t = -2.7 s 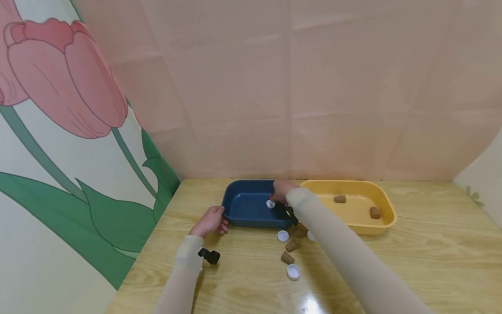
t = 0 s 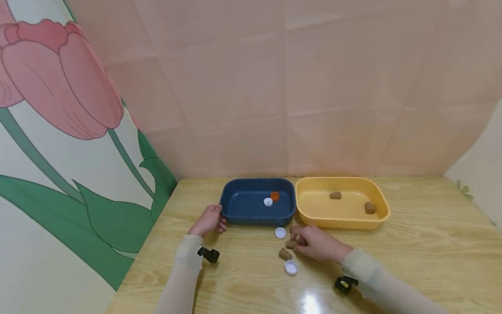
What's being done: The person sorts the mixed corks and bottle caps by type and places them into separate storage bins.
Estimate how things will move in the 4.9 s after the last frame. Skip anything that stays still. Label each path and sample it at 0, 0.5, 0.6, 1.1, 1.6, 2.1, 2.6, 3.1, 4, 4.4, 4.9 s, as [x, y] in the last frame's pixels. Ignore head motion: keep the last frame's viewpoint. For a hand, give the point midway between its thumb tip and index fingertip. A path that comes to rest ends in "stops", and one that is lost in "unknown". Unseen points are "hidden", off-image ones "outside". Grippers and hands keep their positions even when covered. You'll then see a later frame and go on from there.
brown cork: [291, 244] [294, 242] [295, 241] [309, 219] [323, 198] [329, 186] [326, 188] [324, 190] [324, 194] [323, 195] [325, 200]
right hand: [302, 246] [304, 243] [306, 242] [321, 223] [333, 204] [339, 189] [334, 189] [332, 190] [332, 196] stops

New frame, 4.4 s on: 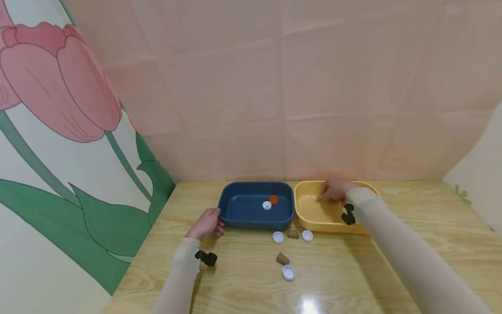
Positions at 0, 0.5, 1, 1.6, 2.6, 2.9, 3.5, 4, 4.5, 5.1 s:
brown cork: [282, 259] [282, 259] [282, 259] [282, 259] [282, 259] [281, 257] [282, 253] [282, 250] [284, 247] [284, 247]
white bottle cap: [289, 272] [289, 272] [289, 272] [289, 272] [289, 272] [288, 271] [289, 266] [289, 262] [289, 260] [287, 243]
right hand: [330, 200] [332, 200] [330, 193] [316, 206] [298, 272] [297, 275] [297, 270] [298, 266] [297, 263] [295, 246]

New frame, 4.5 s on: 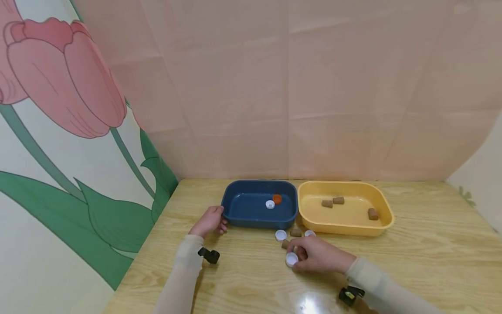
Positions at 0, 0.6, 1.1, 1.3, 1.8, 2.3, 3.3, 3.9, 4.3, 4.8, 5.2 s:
white bottle cap: [292, 259] [290, 242] [289, 217] [285, 210] [276, 197] [270, 190] [266, 193] [265, 191] [266, 194] stops
left hand: [234, 212] [233, 206] [233, 201] [236, 203] stops
right hand: [300, 262] [299, 245] [296, 220] [293, 212] [284, 198] [278, 192] [275, 193] stops

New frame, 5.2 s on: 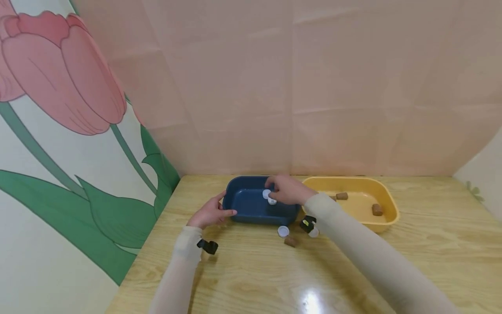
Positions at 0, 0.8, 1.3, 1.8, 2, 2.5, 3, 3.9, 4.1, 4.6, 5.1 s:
white bottle cap: [314, 232] [314, 232] [315, 235] [317, 237] [316, 237] [314, 239] [315, 240] [317, 240] [313, 234] [304, 208] [283, 191]
right hand: [276, 192] [318, 233] [323, 239] [326, 240] [325, 240] [323, 241] [325, 244] [325, 243] [323, 237] [313, 213] [292, 195]

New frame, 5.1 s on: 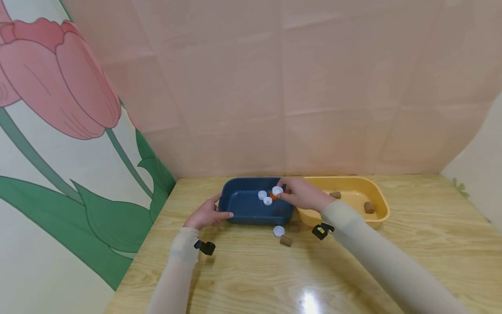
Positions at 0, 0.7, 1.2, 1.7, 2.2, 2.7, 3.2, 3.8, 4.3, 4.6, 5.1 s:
white bottle cap: [278, 191] [259, 189] [260, 198] [260, 200] [259, 203] stops
right hand: [287, 195] [268, 190] [269, 198] [269, 200] [268, 202] [266, 196] [276, 223] [295, 242] stops

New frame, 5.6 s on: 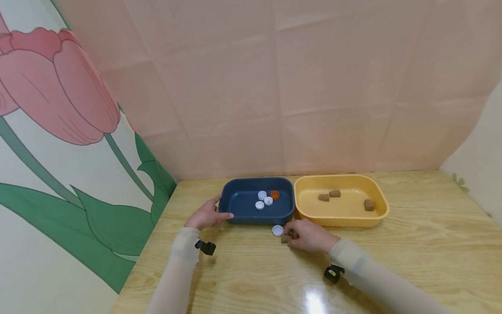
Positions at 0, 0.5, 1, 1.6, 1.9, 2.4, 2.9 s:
brown cork: [287, 238] [288, 238] [295, 230] [315, 208] [324, 198] [340, 182] [342, 183]
right hand: [295, 241] [297, 241] [305, 234] [325, 212] [338, 198] [349, 186] [352, 185]

